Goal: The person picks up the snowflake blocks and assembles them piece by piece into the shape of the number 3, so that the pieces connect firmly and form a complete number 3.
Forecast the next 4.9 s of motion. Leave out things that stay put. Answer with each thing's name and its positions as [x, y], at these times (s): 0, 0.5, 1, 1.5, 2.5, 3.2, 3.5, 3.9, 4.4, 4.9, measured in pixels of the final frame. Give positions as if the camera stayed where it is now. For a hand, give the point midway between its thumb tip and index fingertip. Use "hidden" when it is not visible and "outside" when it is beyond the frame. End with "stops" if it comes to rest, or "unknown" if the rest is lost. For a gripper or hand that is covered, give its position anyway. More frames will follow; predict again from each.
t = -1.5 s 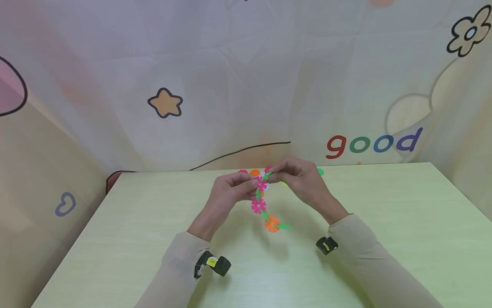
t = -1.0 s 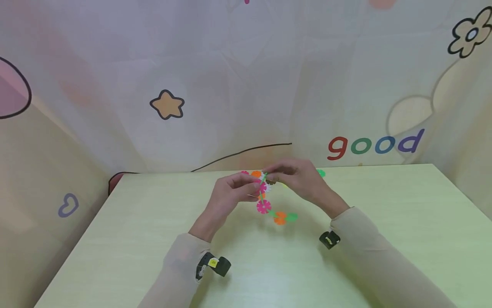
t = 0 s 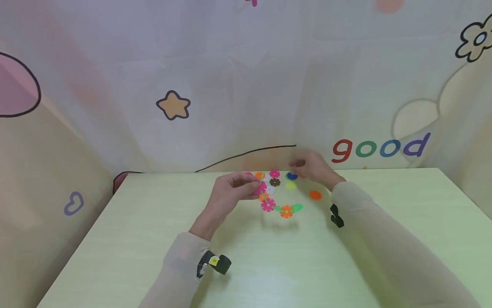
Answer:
green snowflake block: hidden hidden hidden hidden [269, 182] [267, 187] [265, 188] [262, 189] [256, 188] [257, 188]
blue snowflake block: [291, 175] [292, 176] [289, 170] [282, 168] [275, 173] [267, 177] [265, 178] [263, 179] [256, 178] [257, 177]
right hand: [289, 168] [292, 174] [290, 170] [284, 166] [277, 171] [273, 172] [272, 175] [269, 176] [286, 172] [289, 184]

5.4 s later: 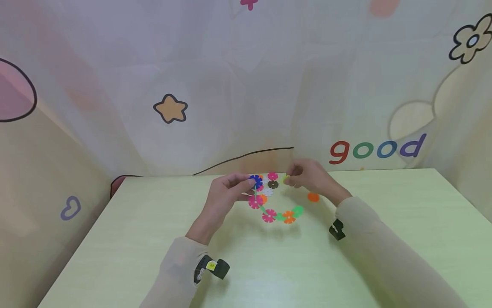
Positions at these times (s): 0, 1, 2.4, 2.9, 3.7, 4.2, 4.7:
green snowflake block: [256, 192] [259, 197] [261, 200] hidden hidden hidden hidden
yellow snowflake block: [287, 180] [272, 178] [268, 182] [264, 180] hidden hidden [263, 182]
right hand: [286, 179] [275, 178] [270, 181] [267, 178] [308, 184] [308, 195] [307, 186]

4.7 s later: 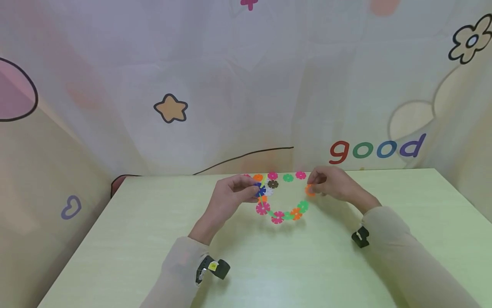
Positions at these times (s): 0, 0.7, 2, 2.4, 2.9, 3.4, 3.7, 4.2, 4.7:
chain of colorful snowflake blocks: [269, 213] [263, 215] [259, 219] [258, 221] [260, 213] [259, 211] [255, 212] [243, 212] [241, 213]
blue snowflake block: [260, 190] [259, 189] [259, 193] [260, 195] [259, 191] [251, 197] [246, 197] [235, 195] [234, 196]
yellow snowflake block: [263, 181] [265, 181] [267, 186] [268, 188] [265, 185] [256, 190] [250, 189] [239, 187] [237, 187]
orange snowflake block: [310, 189] [286, 172] [276, 181] [275, 183] [271, 177] [259, 180] [255, 179] [243, 178] [242, 178]
left hand: [259, 185] [261, 184] [263, 188] [263, 189] [260, 186] [258, 180] [253, 179] [243, 175] [241, 176]
right hand: [307, 186] [289, 169] [279, 177] [278, 179] [273, 175] [264, 177] [261, 175] [260, 173] [256, 185]

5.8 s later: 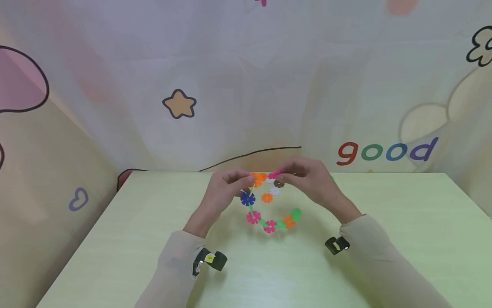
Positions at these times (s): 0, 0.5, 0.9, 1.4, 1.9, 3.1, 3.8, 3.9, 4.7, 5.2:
pink snowflake block: [274, 174] [273, 178] [273, 181] [273, 181] [265, 180] [254, 176] [254, 176] [254, 176] [263, 178] [264, 183]
brown snowflake block: [278, 183] [278, 183] [278, 183] [278, 183] [278, 183] [278, 183] [279, 182] [278, 183] [276, 173] [273, 179]

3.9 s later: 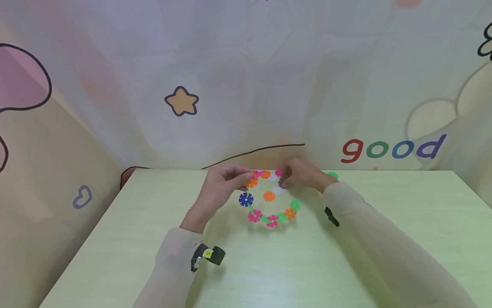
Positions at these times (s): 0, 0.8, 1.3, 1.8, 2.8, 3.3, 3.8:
chain of colorful snowflake blocks: [255, 216] [259, 217] [256, 221] [255, 218] [247, 203] [240, 202] [238, 203]
blue snowflake block: [246, 199] [250, 201] [249, 203] [250, 199] [248, 187] stops
orange snowflake block: [252, 181] [258, 183] [258, 186] [261, 182] [264, 172] [264, 175] [265, 179]
pink snowflake block: [258, 175] [266, 177] [267, 181] [270, 179] [274, 174] [274, 179] [275, 185]
right hand: [282, 179] [282, 169] [278, 175] [280, 173] [288, 173] [302, 165] [325, 167]

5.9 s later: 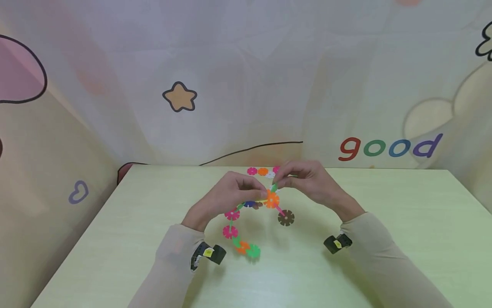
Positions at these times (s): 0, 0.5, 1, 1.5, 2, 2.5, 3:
yellow snowflake block: [261, 201] [260, 200] [258, 195] [257, 191] stops
orange snowflake block: [272, 199] [272, 199] [269, 194] [266, 190] [266, 191] [267, 188] [268, 187]
brown snowflake block: [286, 217] [286, 216] [284, 210] [280, 204] [280, 204] [283, 200] [285, 197]
green snowflake block: [274, 187] [272, 186] [267, 180] [264, 176] stops
left hand: [268, 193] [268, 192] [266, 188] [262, 184] stops
right hand: [277, 183] [272, 183] [270, 181] stops

